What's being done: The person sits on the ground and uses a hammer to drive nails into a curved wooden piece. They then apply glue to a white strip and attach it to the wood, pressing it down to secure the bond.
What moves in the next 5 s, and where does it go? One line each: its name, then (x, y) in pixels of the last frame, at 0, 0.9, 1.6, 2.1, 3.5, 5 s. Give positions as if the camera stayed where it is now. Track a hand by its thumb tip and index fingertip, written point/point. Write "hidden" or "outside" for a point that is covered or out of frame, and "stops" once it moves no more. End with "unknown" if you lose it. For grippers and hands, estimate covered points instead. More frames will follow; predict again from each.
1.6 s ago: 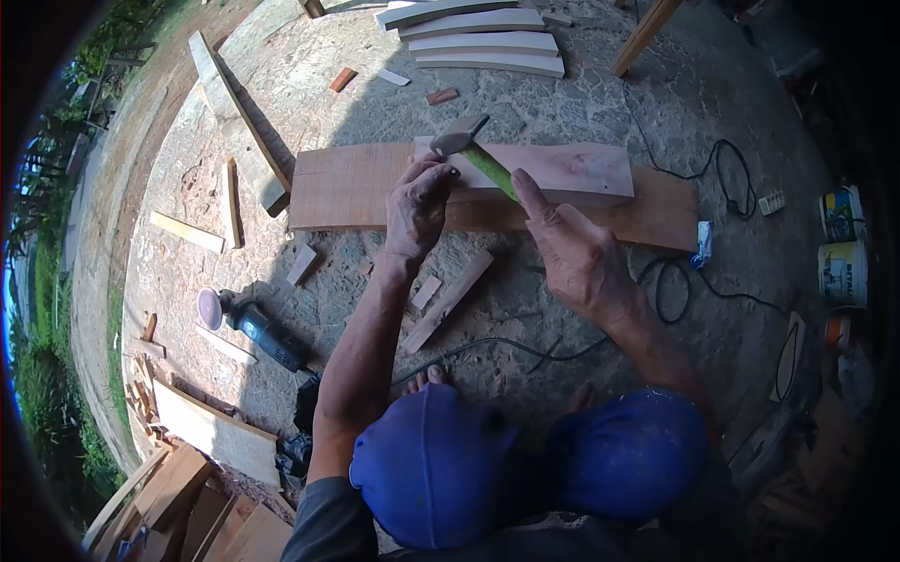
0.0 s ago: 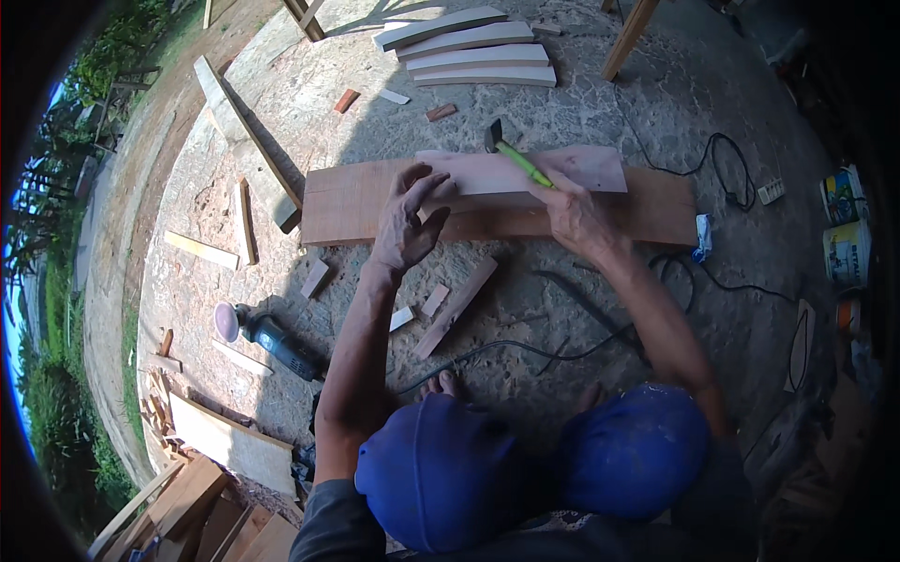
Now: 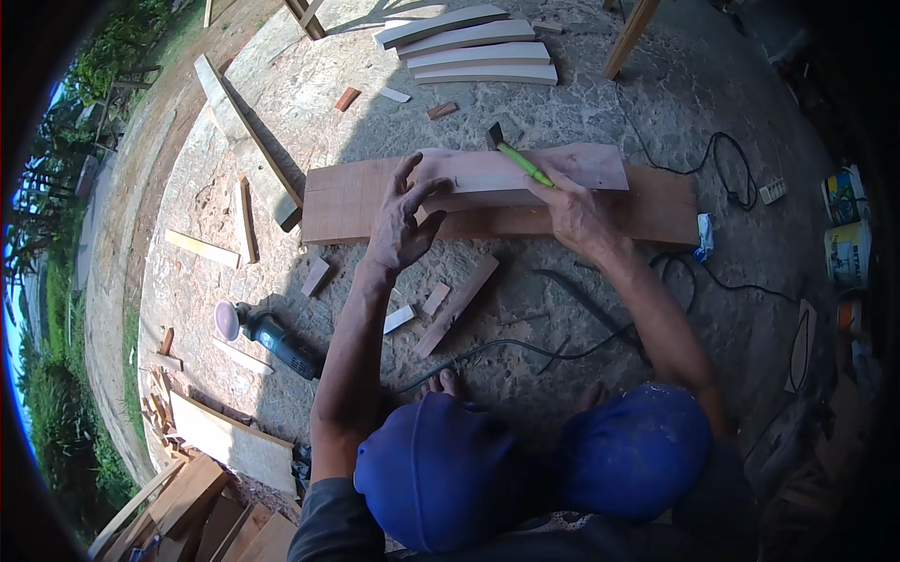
hammer with green handle: (520, 160) (517, 163) (516, 164) (518, 162) (506, 171) (441, 158)
left hand: (436, 207)/(444, 182) (415, 208)/(426, 154) (418, 211)/(416, 176) (420, 209)/(417, 176) (429, 156)/(421, 171) (436, 150)/(430, 164)
right hand: (550, 195)/(520, 172) (550, 203)/(524, 180) (549, 204)/(524, 180) (548, 204)/(524, 179) (537, 237)/(525, 178) (534, 199)/(482, 152)

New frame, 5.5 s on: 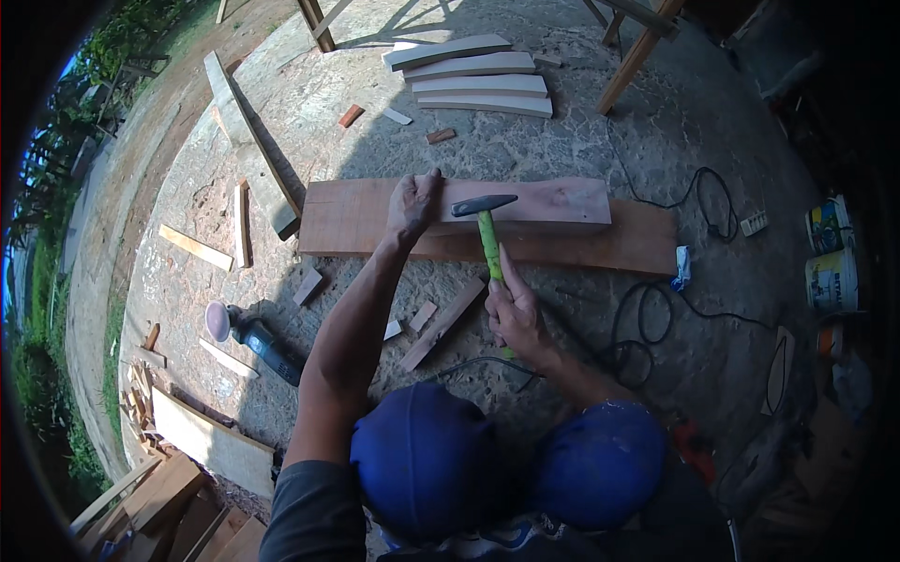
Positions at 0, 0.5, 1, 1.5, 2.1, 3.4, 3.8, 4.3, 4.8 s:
hammer with green handle: (491, 247) (481, 238) (493, 227) (488, 236) (483, 217) (525, 231) (516, 341) (510, 350) (610, 284)
curved pale wooden piece: (513, 207) (512, 208) (518, 208) (521, 223) (520, 202) (518, 204) (513, 207) stops
left hand: (434, 171)/(430, 189) (431, 173)/(429, 193) (438, 171)/(433, 186) (441, 174)/(433, 193) (441, 164)/(432, 184) (452, 177)/(431, 172) (484, 218)/(484, 179) (504, 210)/(501, 178) (531, 237)/(536, 182)
right hand: (499, 283)/(508, 245) (515, 296)/(506, 253) (524, 279)/(515, 234) (518, 263)/(506, 222) (529, 253)/(524, 206) (549, 290)/(543, 239) (525, 377)/(529, 339) (515, 383)/(519, 348) (609, 329)/(622, 292)

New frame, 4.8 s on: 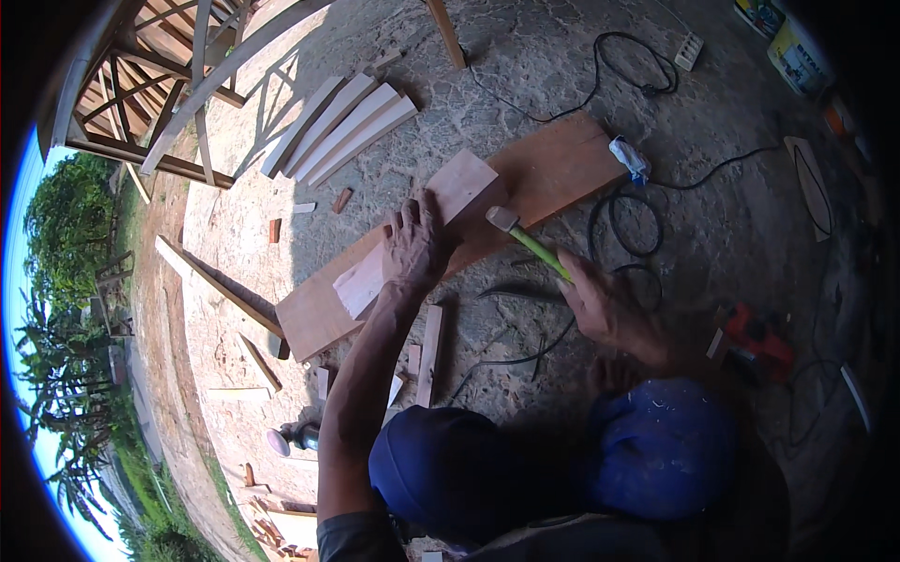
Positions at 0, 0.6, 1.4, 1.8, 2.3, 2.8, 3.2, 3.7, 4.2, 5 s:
hammer with green handle: (534, 246) (493, 200) (544, 350) (539, 357) (530, 347) (540, 338) (547, 318) (560, 332) hidden hidden
curved pale wooden piece: (422, 232) (423, 238) (440, 225) (425, 234) (417, 233) stops
left hand: (454, 240)/(421, 192) (460, 248)/(426, 199) (445, 205)/(423, 188) (426, 213)/(417, 184) (343, 343)/(334, 292) (411, 408)/(416, 389) (410, 434)/(432, 380) (427, 427)/(432, 399) (467, 502)/(412, 438) (416, 479)/(404, 468)
right hand: (563, 288)/(551, 246) (554, 240)/(511, 198) (566, 372)/(551, 343) (560, 379)/(544, 348) (552, 359)/(538, 335) (567, 357)/(558, 329) (589, 360)/(582, 333) (589, 357)/(583, 327) (582, 359)/(578, 332) (488, 395)/(477, 396)

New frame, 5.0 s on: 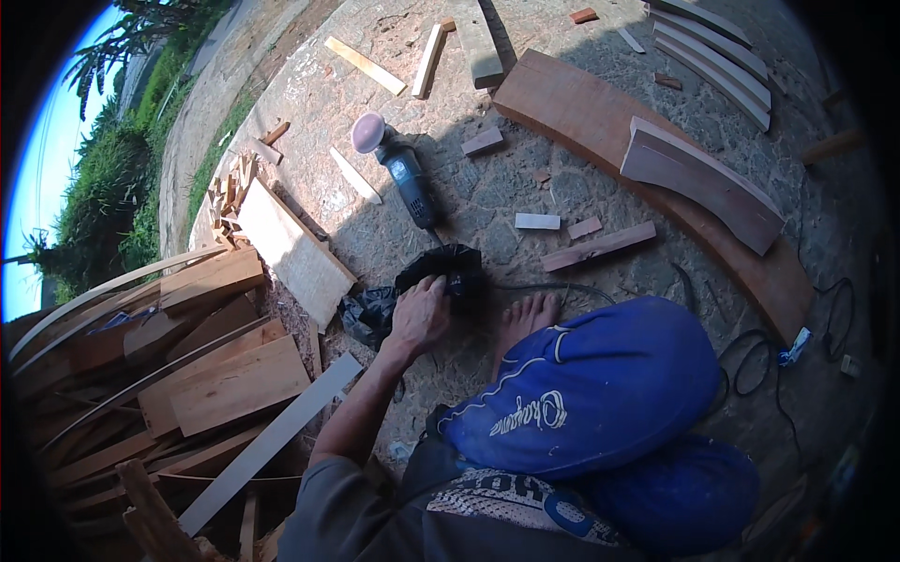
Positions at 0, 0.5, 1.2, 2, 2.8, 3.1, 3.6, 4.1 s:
left hand: (452, 296)/(452, 276) (496, 315)/(502, 292) (461, 321)/(450, 293) (462, 305)/(460, 292) (461, 309)/(456, 305) (451, 297)/(450, 296) (443, 302)/(445, 286) (559, 214)/(550, 200)
right hand: (554, 306)/(542, 294) (625, 372)/(643, 352) (579, 335)/(584, 320) (550, 304)/(537, 293) (542, 304)/(532, 295) (544, 301)/(533, 292) (646, 379)/(659, 362) (642, 377)/(658, 356)

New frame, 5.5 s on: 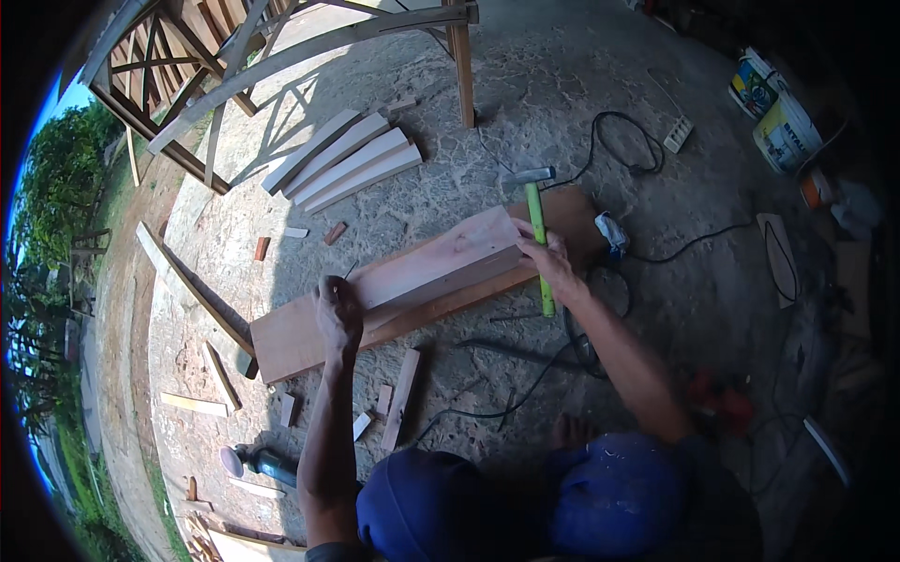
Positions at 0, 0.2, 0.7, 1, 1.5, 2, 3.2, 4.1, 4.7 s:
hammer with green handle: (539, 232) (541, 232) (564, 236) (539, 253) (518, 252) (516, 234) (493, 196) (458, 225) (430, 297)
curved pale wooden piece: (433, 263) (436, 262) (432, 263) (427, 265) (431, 265) (427, 270) (440, 266) (431, 273) (422, 278)
long steel nail: (350, 271) (431, 246) (489, 244) (480, 245) (479, 245) (480, 245) (447, 223) (380, 311) (378, 315)
left hand: (341, 280)/(340, 279) (411, 259)/(411, 255) (461, 258)/(465, 252) (462, 256)/(465, 252) (464, 255)/(469, 253) (458, 251)/(464, 250) (435, 235)/(436, 238) (364, 326)/(368, 321) (364, 324)/(366, 320)
right hand: (519, 238)/(513, 221) (521, 243)/(515, 222) (563, 259)/(559, 256) (561, 296)/(560, 254) (557, 301)/(548, 255) (555, 279)/(551, 227) (512, 241)/(507, 196) (484, 255)/(468, 222) (464, 343)/(433, 308)

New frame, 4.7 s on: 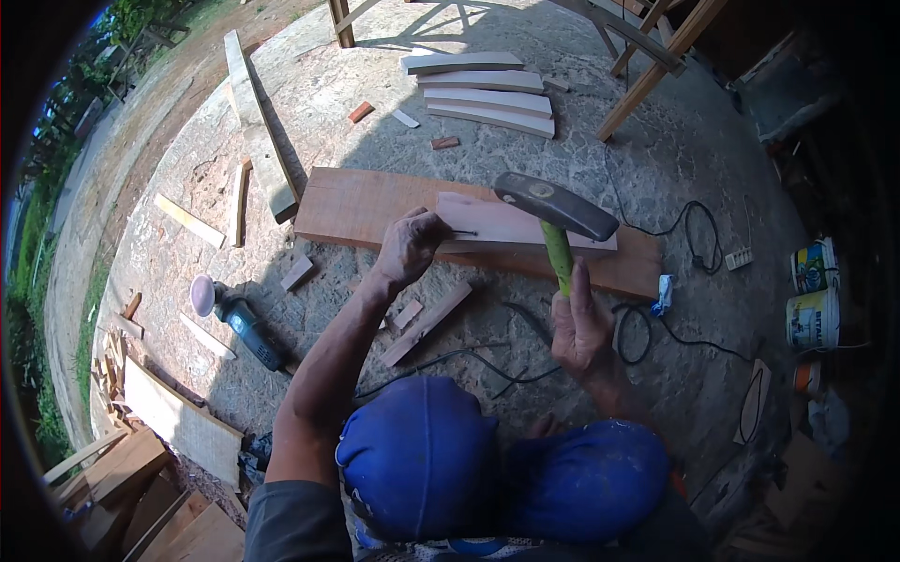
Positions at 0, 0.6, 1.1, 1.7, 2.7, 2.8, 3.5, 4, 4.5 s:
hammer with green handle: (557, 246) (532, 241) (597, 219) (510, 254) (550, 170) (546, 169) (660, 244) (626, 261) (613, 249)
curved pale wooden piece: (525, 228) (541, 234) (525, 229) (535, 227) (527, 227) (530, 224) stops
long steel nail: (464, 233) (476, 238) (464, 233) (473, 237) (490, 196) (493, 207) (584, 225) stops
left hand: (445, 233)/(449, 231) (443, 242)/(450, 241) (445, 235)/(451, 232) (455, 237)/(458, 236) (464, 196)/(467, 193) (472, 208)/(475, 207) (568, 219)/(574, 217) stops
right hand: (554, 301)/(560, 255) (550, 289)/(557, 247) (584, 301)/(601, 262) (544, 303)/(537, 257) (547, 205)/(556, 208) (547, 204)/(556, 205) (643, 263)/(635, 263) (622, 304)/(639, 268) (619, 300)/(631, 260)

